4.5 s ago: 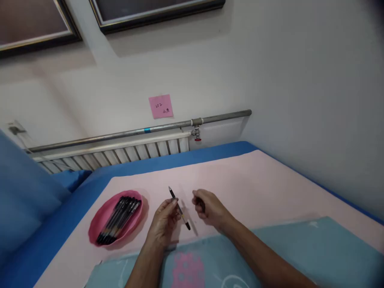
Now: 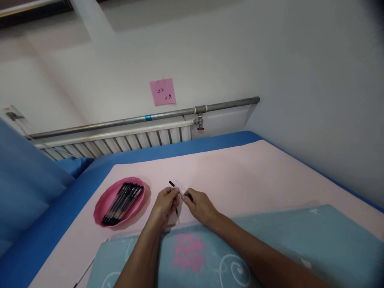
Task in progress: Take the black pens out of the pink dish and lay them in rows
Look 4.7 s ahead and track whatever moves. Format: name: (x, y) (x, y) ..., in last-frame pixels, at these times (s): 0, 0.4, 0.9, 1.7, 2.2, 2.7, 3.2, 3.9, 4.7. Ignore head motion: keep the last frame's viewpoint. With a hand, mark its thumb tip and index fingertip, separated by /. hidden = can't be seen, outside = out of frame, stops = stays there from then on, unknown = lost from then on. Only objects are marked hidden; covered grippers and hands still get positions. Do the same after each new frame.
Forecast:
black pen: (180, 192) (159, 209) stops
pen cap: (190, 197) (190, 197) (182, 200) (168, 205) (178, 189) (177, 191) (168, 198) (163, 200) (162, 198)
thin ink refill: (177, 213) (172, 206) (172, 205) (160, 208) hidden hidden hidden hidden hidden
left hand: (179, 186)/(176, 194) (157, 200)/(156, 204) (159, 201)/(157, 204) (158, 203)/(154, 210) (161, 201)/(164, 198) (159, 200)/(162, 202) (158, 203)/(157, 205) (156, 205)/(157, 203) (154, 205)/(155, 203)
right hand: (183, 195)/(183, 199) (183, 196)/(184, 200) (177, 214)/(177, 212) (164, 210)/(164, 202) (180, 193)/(176, 191) (175, 193)/(174, 192) (173, 201)/(170, 196) (166, 202)/(161, 198) (164, 217)/(166, 216)

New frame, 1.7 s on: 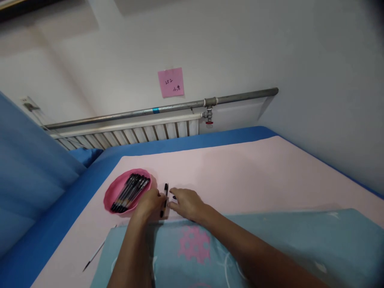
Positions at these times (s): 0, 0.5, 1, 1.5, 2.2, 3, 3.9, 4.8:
pen cap: (175, 197) (185, 183) (184, 184) (174, 191) (169, 192) stops
left hand: (164, 195)/(160, 201) (167, 193)/(170, 191) (166, 192)/(169, 194) (164, 195)/(163, 196) stops
right hand: (170, 202)/(171, 194) (187, 186)/(183, 184) (182, 186)/(181, 185) (179, 194)/(176, 188) (173, 194)/(167, 190) (171, 208)/(172, 207) (169, 205)/(169, 204) (170, 200)/(170, 199)

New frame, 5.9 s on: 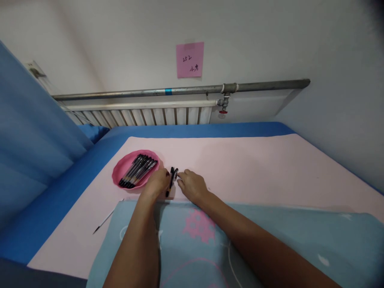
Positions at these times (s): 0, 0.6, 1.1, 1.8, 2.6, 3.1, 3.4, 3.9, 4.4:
left hand: (168, 175)/(168, 177) (166, 176)/(166, 179) (166, 176)/(165, 179) (164, 172)/(164, 175) (146, 154)/(160, 163) (148, 149)/(160, 164) (152, 148)/(160, 163) (148, 158)/(148, 159) (182, 149)/(185, 166)
right hand: (179, 179)/(179, 178) (179, 179)/(177, 177) (179, 179)/(176, 176) (182, 176)/(180, 176) (296, 142)/(261, 149) (284, 142)/(259, 158) (278, 140)/(258, 157) (237, 150)/(236, 162) (262, 141)/(248, 161)

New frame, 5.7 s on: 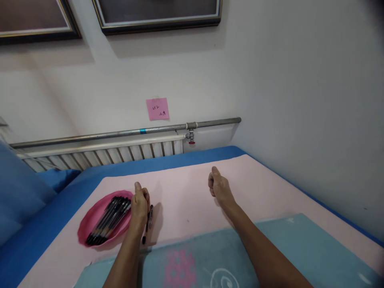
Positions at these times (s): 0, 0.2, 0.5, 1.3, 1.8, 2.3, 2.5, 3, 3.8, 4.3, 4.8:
black pen: hidden hidden hidden (155, 199) (166, 210) (168, 212) (169, 211) (168, 212) (168, 209) stops
pen cap: hidden hidden hidden hidden hidden (141, 215) (149, 214) (149, 212) (148, 215) (148, 216) hidden

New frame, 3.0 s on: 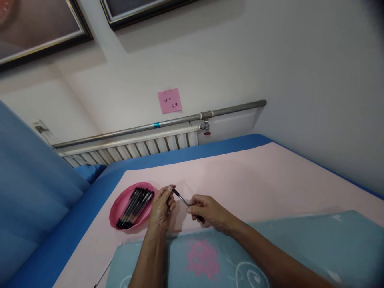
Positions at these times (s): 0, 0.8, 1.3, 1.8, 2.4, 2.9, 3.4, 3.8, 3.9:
black pen: (187, 204) (186, 201) (186, 201) (184, 202) (187, 202) (186, 212) (173, 210) (171, 213) (171, 213)
thin ink refill: hidden hidden hidden hidden hidden (153, 194) (155, 196) (176, 209) (176, 208)
left hand: (172, 187)/(173, 186) (170, 186)/(171, 185) (171, 186)/(171, 186) (154, 185)/(151, 189) (173, 189)/(170, 192) (141, 186)/(136, 192) (144, 186)/(141, 191) (166, 189)/(163, 193) (169, 190)/(166, 194)
right hand: (188, 209)/(191, 210) (188, 200)/(191, 203) (187, 199)/(187, 204) (189, 206)/(191, 208) (190, 204)/(191, 208) (186, 211)/(185, 213) (175, 208)/(174, 207) (174, 202)/(174, 207) (175, 205)/(175, 207)

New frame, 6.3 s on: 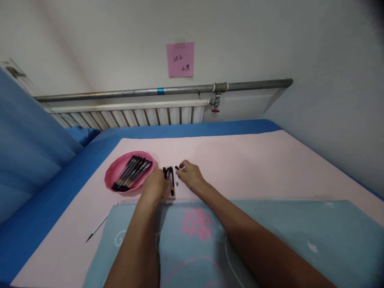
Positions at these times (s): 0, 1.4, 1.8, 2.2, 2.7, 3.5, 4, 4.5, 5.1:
black pen: hidden hidden hidden hidden hidden hidden hidden (142, 152) (166, 172)
left hand: (166, 179)/(165, 179) (167, 177)/(169, 176) (166, 177)/(168, 176) (166, 179)/(168, 177) (142, 165)/(143, 163) (129, 167)/(131, 164) (144, 172)/(137, 169) (146, 156)/(145, 156) (150, 152)/(152, 153)
right hand: (178, 171)/(178, 168) (179, 183)/(178, 184) (176, 186)/(173, 187) (179, 178)/(177, 178) (179, 177)/(177, 176) (180, 176)/(177, 174) (181, 176)/(177, 175) (179, 169)/(175, 171) (172, 182)/(174, 188)

